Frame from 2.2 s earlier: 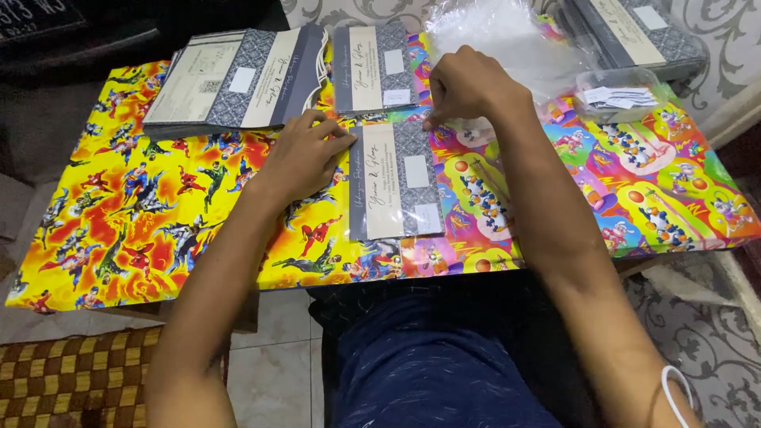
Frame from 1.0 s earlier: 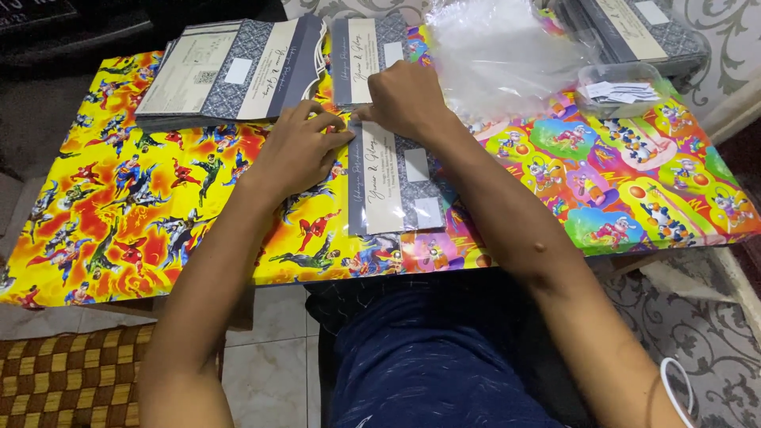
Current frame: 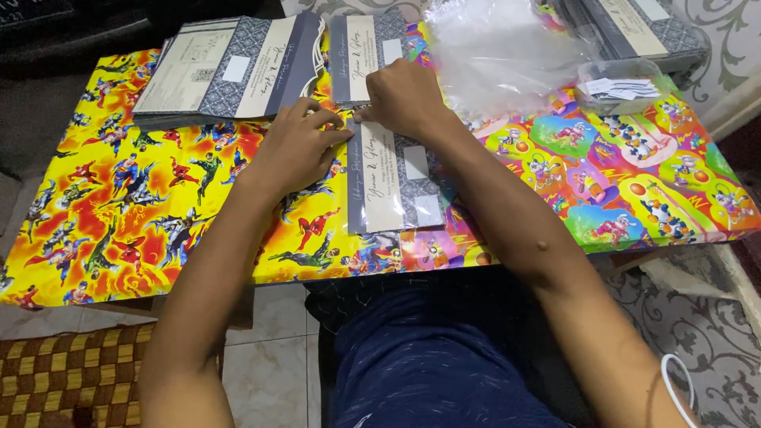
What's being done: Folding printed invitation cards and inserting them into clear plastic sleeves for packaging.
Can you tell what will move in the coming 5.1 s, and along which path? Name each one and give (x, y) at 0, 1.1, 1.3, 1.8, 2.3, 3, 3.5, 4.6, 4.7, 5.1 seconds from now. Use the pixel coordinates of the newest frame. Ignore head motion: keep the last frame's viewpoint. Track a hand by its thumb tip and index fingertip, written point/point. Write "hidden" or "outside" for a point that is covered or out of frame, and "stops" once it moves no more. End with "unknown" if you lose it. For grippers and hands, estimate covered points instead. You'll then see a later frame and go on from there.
folded invitation card in clear sleeve: (394, 172) (387, 175) (386, 175) (387, 174) (387, 174) (389, 168) (357, 122) (378, 57) stops
left hand: (339, 150)/(352, 130) (343, 148)/(352, 130) (341, 147)/(352, 129) (341, 149)/(353, 129) (340, 147)/(350, 129) (346, 117)/(341, 113) (293, 74)/(289, 78) (332, 127)/(338, 109) (328, 120)/(327, 96) (352, 105)/(332, 65)
right hand: (352, 116)/(377, 99) (380, 125)/(407, 109) (389, 122)/(414, 106) (409, 120)/(430, 107) (424, 124)/(447, 109) (411, 116)/(446, 132) (412, 141)/(425, 139) (403, 110)/(420, 72) (404, 108)/(417, 69) (397, 106)/(413, 72)

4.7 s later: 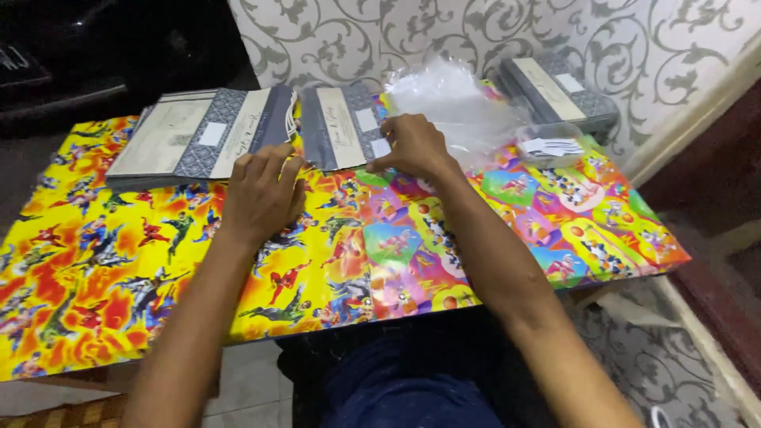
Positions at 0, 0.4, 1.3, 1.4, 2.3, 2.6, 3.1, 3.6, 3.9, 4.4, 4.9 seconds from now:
cream and navy printed invitation card: (204, 133) (204, 133) (204, 133) (204, 133) (204, 133) (204, 133) (204, 133) (210, 134) (212, 134) (260, 132) (275, 141)
left hand: (300, 180)/(300, 159) (323, 166)/(305, 133) (318, 158)/(312, 149) (318, 159)/(311, 149) (321, 159)/(309, 145) (315, 172)/(328, 150) (303, 179)/(296, 139) (270, 175)/(263, 148) (231, 146)/(239, 110) (242, 133)/(244, 123) (235, 137)/(233, 116)
right hand: (370, 169)/(381, 135) (364, 167)/(378, 138) (352, 159)/(373, 131) (352, 160)/(372, 129) (353, 163)/(359, 134) (354, 163)/(349, 151) (360, 140)/(354, 130) (353, 143)/(348, 136) (350, 144)/(346, 137) (333, 145)/(333, 107) (329, 144)/(333, 101)

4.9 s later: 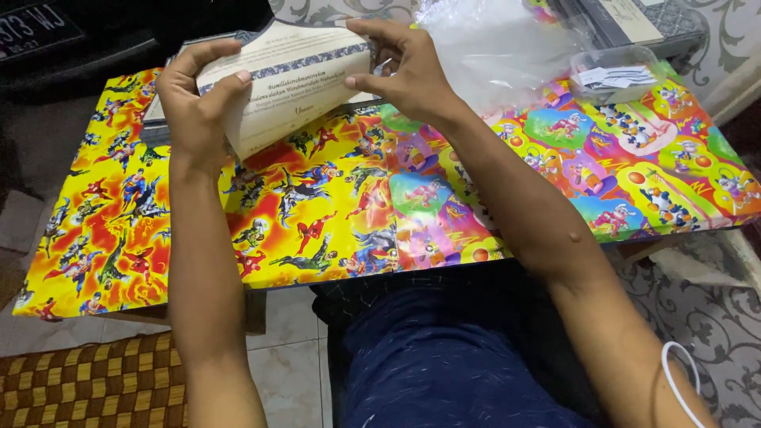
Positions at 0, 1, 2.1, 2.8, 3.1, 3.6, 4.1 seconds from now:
cream and navy printed invitation card: (290, 81) (295, 44) (318, 83) (334, 110) (340, 113) (354, 123) (356, 125)
clear plastic sleeve: hidden hidden hidden (487, 58) (484, 57) (470, 56) (364, 79)
left hand: (244, 76)/(240, 52) (239, 48)/(205, 21) (251, 52)/(217, 7) (284, 81)/(273, 52) (297, 87)/(284, 57) (308, 92)/(276, 55) (337, 90)/(303, 37)
right hand: (347, 80)/(348, 26) (398, 6)/outside (394, 12)/(407, 54) (460, 49)/(484, 23) (475, 57)/(494, 43) (454, 13)/(439, 20) (393, 49)/(378, 45)

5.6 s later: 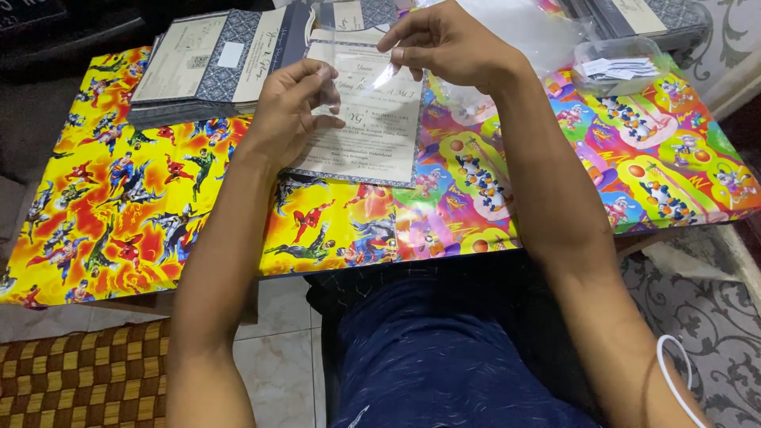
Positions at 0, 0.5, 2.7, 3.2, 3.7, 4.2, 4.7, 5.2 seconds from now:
clear plastic sleeve: (354, 93) (353, 90) (353, 71) (328, 67) (338, 53) (315, 76) (339, 60) (328, 73)
left hand: (329, 72)/(335, 74) (324, 68)/(324, 71) (300, 51)/(303, 57) (285, 43)/(290, 35) (301, 45)/(267, 16) (256, 54)/(231, 57) (318, 14)/(308, 7) (320, 44)/(307, 30)

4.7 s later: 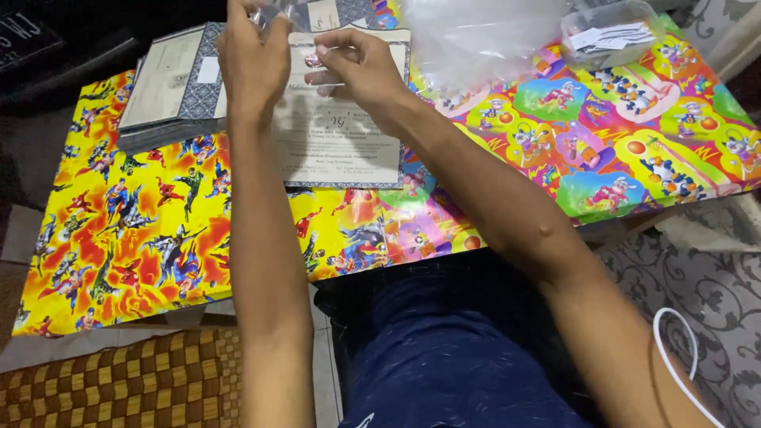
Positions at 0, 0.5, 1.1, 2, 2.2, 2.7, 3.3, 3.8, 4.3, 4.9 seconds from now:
clear plastic sleeve: (303, 65) (295, 80) (294, 88) (292, 91) (291, 89) (283, 86) (298, 84) (294, 85) (295, 86) (288, 88)
left hand: (277, 20)/(267, 14) (284, 51)/(269, 37) (273, 50)/(258, 34) (256, 47)/(252, 47) (256, 46)/(254, 50) (242, 37)/(226, 44) (288, 60)/(292, 50) (268, 51)/(269, 52) (273, 53)/(266, 52) (255, 60)/(229, 55)
right hand: (317, 48)/(315, 45) (318, 70)/(314, 60) (333, 88)/(311, 83) (324, 82)/(307, 84) (318, 77)/(304, 72) (314, 83)/(302, 73) (309, 76)/(322, 59) (310, 83)/(324, 63) (326, 91)/(313, 61) (319, 95)/(311, 74)

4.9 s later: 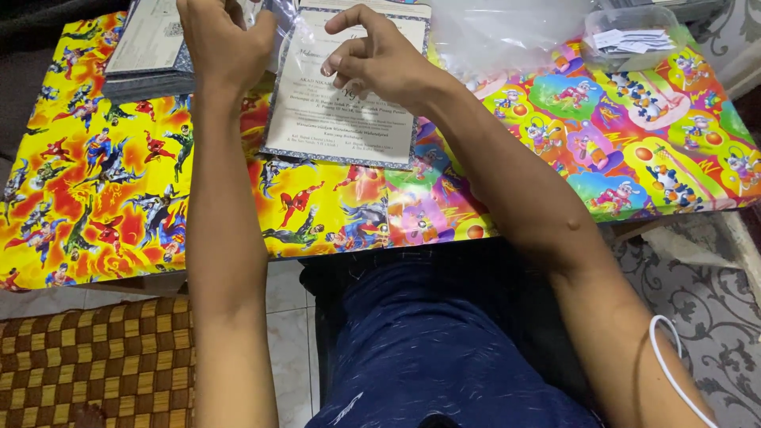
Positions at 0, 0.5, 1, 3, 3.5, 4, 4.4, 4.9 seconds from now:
cream and navy printed invitation card: (347, 86) (347, 86) (347, 86) hidden (388, 49) (366, 37) (359, 5) (360, 9)
clear plastic sleeve: (303, 50) (300, 47) (293, 42) (222, 35) hidden hidden hidden hidden
left hand: (270, 14)/(242, 4) (276, 7)/(266, 5) (287, 25)/(273, 6) (219, 8)/outside (309, 24)/(295, 10) (288, 30)/outside (286, 27)/(272, 4) (266, 4)/(290, 10)
right hand: (337, 60)/(331, 36) (323, 46)/(312, 41) (329, 58)/(314, 47) unknown

